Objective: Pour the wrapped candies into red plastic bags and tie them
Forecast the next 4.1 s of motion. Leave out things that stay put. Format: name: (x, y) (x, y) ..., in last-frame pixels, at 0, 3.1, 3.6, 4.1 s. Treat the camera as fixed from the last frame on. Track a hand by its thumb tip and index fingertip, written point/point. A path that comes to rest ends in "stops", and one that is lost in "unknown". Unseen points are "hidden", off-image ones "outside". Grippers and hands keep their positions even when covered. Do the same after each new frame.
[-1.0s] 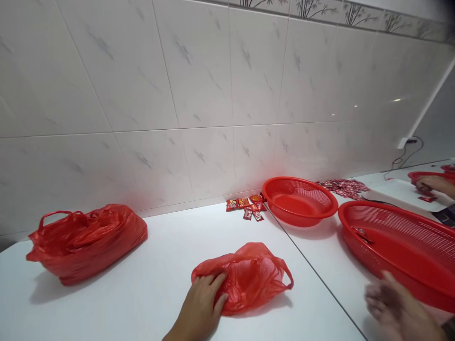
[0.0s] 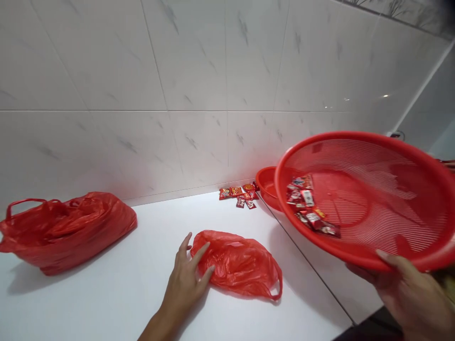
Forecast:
small red plastic bag: (236, 265) (213, 252) stops
large red plastic colander: (366, 201) hidden hidden (327, 202)
left hand: (210, 265)/(209, 246) (184, 248)/(176, 243) stops

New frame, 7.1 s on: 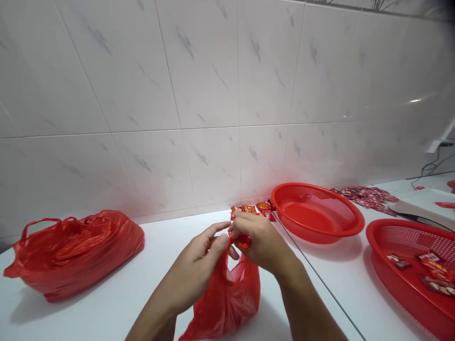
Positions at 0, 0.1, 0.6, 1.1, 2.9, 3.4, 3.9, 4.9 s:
small red plastic bag: (227, 298) (228, 296) (230, 292) (227, 258) hidden hidden hidden hidden
large red bag stuffed with bags: (77, 254) (77, 254) (77, 254) (77, 254) (77, 254) (77, 254) (94, 254) (102, 249)
left hand: (231, 234)/(235, 224) (225, 228)/(237, 228) (213, 245)/(216, 258) (185, 243)/(182, 255) unknown
right hand: (242, 239)/(239, 245) (236, 239)/(236, 246) (235, 251)/(231, 251) (271, 239)/(280, 252) (206, 265)/(204, 276) (214, 255)/(210, 261) (214, 258)/(210, 263) (213, 259)/(209, 263)

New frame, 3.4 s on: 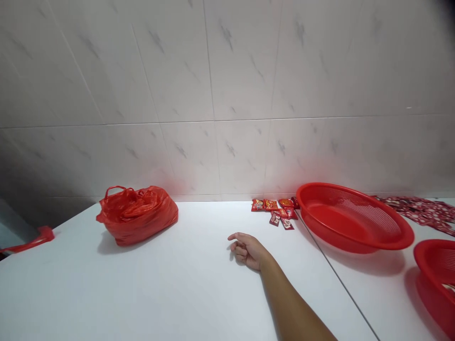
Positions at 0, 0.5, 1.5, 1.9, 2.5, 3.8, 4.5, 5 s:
large red bag stuffed with bags: (139, 216) (146, 214) (151, 212) (162, 219) hidden (146, 210) stops
small red plastic bag: hidden hidden hidden hidden hidden (229, 253) (242, 231) (238, 248)

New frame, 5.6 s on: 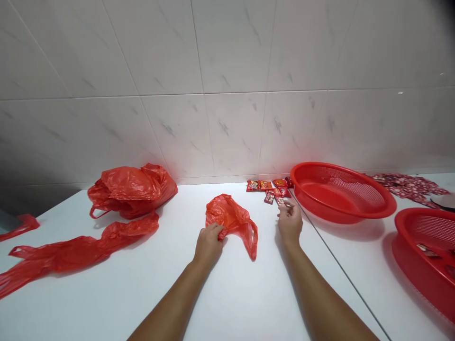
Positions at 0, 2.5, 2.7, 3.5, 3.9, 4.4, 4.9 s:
small red plastic bag: (232, 222) (241, 245) (235, 242) (238, 245) (236, 240) (237, 242) (234, 247)
left hand: (223, 238)/(227, 237) (239, 282)/(237, 243) (237, 265)/(231, 242) (232, 263)/(235, 245) (230, 246)/(238, 239) (231, 249)/(238, 236) (227, 258)/(217, 231)

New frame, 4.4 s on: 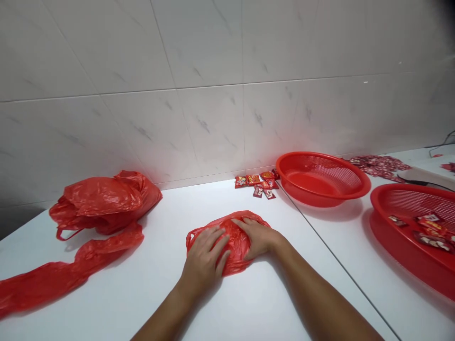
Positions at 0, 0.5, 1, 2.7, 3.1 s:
large red plastic colander: (419, 227) (419, 227) (419, 227) hidden (396, 188)
small red plastic bag: (229, 242) (227, 248) (227, 247) (242, 250) (240, 251)
left hand: (223, 251)/(229, 236) (221, 261)/(209, 234) (227, 259)/(232, 237) (223, 266)/(221, 232) (223, 268)/(220, 232)
right hand: (245, 264)/(233, 219) (234, 265)/(229, 234) (232, 266)/(228, 226) unknown

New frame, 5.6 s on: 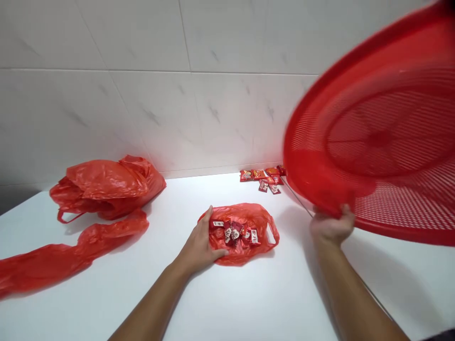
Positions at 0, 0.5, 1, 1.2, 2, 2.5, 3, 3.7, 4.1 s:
large red plastic colander: (377, 137) (411, 185) (443, 228) (445, 234) (410, 223) stops
small red plastic bag: (239, 234) (239, 233) (238, 232) (238, 232) (237, 235) (233, 231) (231, 232) (228, 224) (239, 200)
left hand: (225, 250)/(211, 208) (225, 249)/(211, 206) (224, 248)/(212, 205) (225, 248)/(212, 205) (204, 226)/(202, 221) (193, 216)/(193, 217) (191, 212)/(196, 225) (174, 194)/(184, 187) (182, 142)/(189, 135)

